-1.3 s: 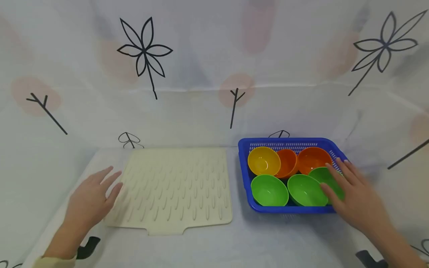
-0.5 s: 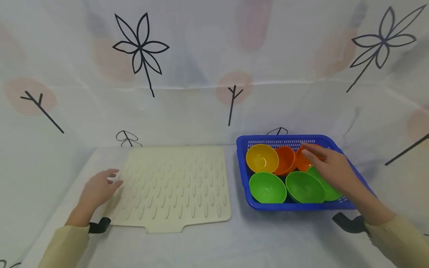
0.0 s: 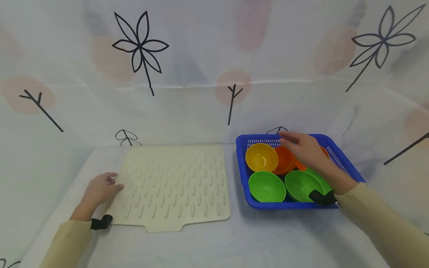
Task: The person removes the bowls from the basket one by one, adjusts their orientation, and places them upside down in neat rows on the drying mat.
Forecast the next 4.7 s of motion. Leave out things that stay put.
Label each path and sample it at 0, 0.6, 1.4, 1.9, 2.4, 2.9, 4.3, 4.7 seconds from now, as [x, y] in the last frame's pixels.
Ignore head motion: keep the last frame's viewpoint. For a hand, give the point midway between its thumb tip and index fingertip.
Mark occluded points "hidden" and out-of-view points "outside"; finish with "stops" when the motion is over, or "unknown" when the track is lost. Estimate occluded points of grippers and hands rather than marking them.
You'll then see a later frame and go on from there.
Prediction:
yellow plastic bowl: [261, 159] [261, 159] [260, 159] [262, 153] [264, 151] [261, 155] [215, 187] [211, 187]
left hand: [123, 182] [123, 183] [123, 184] [122, 184] [122, 184] [121, 183] [208, 190] [208, 187]
right hand: [286, 138] [276, 143] [275, 148] [279, 145] [283, 144] [278, 147] [234, 174] [231, 176]

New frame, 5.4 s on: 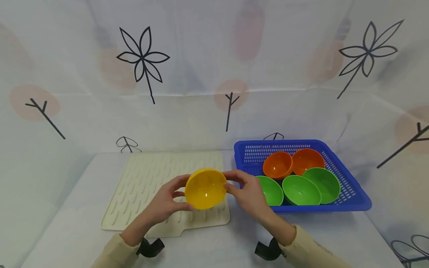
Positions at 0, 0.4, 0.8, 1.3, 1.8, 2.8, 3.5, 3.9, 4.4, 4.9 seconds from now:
yellow plastic bowl: [206, 189] [204, 187] [203, 186] [205, 191] [203, 194] [179, 185] [161, 173] [151, 168] [149, 164] [148, 165]
left hand: [201, 191] [199, 190] [199, 193] [202, 194] [203, 193] [182, 185] [164, 170] [154, 162] [151, 160] [149, 160]
right hand: [229, 181] [229, 184] [222, 186] [218, 185] [215, 188] [196, 182] [177, 173] [166, 172] [162, 172] [160, 174]

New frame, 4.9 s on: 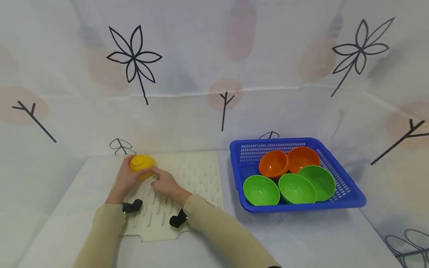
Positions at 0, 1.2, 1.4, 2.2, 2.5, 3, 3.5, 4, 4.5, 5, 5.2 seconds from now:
green plastic bowl: [261, 191] [261, 191] [261, 191] [261, 191] [261, 191] [263, 190] [262, 181] [258, 171] [247, 174] [236, 183] [229, 185]
left hand: [144, 162] [144, 163] [145, 163] [144, 163] [144, 163] [145, 163] [145, 163] [144, 164] [145, 162] [163, 162] [177, 168]
right hand: [156, 176] [210, 150] [229, 144] [258, 170] [263, 175] [265, 178] [269, 171] [271, 161] [262, 164] [252, 171] [247, 173]

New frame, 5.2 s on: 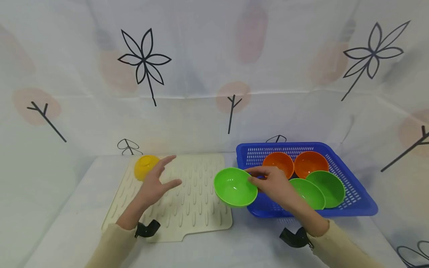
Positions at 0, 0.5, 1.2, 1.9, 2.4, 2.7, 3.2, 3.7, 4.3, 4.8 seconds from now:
green plastic bowl: [235, 188] [221, 195] [219, 196] [216, 198] [214, 196] [215, 195] [213, 194] [211, 196] [208, 191] [203, 187]
left hand: [184, 169] [211, 190] [212, 194] [210, 198] [210, 203] [212, 202] [209, 193] [208, 194] [206, 192] [202, 188]
right hand: [253, 177] [240, 182] [238, 184] [237, 189] [232, 187] [229, 189] [229, 189] [225, 191] [223, 190] [215, 188]

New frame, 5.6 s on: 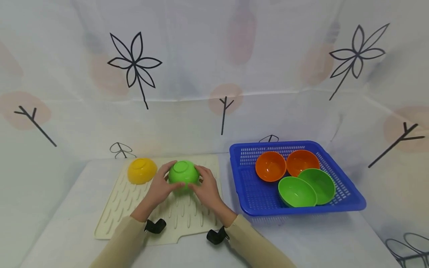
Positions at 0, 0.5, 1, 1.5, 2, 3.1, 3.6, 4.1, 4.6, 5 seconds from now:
green plastic bowl: [184, 176] [176, 172] [173, 170] stops
left hand: [186, 173] [179, 168] [176, 166] stops
right hand: [197, 174] [191, 176] [187, 178] [188, 176] [198, 172] [274, 157] [278, 149] [287, 152] [289, 157] [290, 158]

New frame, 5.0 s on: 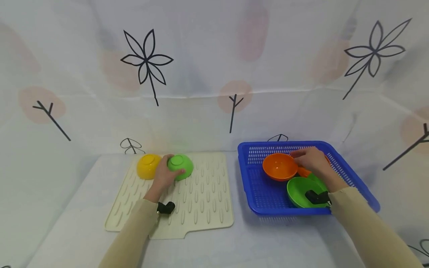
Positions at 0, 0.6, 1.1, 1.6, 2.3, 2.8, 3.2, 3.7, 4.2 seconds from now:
orange plastic bowl: [280, 167] [275, 160] [264, 165] [253, 176] [237, 189] [230, 193] [224, 194] [222, 194] [220, 191]
left hand: [184, 163] [184, 163] [184, 163] [183, 162] [195, 167] [218, 190] [221, 193] [219, 191] [214, 189]
right hand: [299, 158] [295, 154] [284, 158] [273, 167] [256, 179] [250, 183] [246, 185] stops

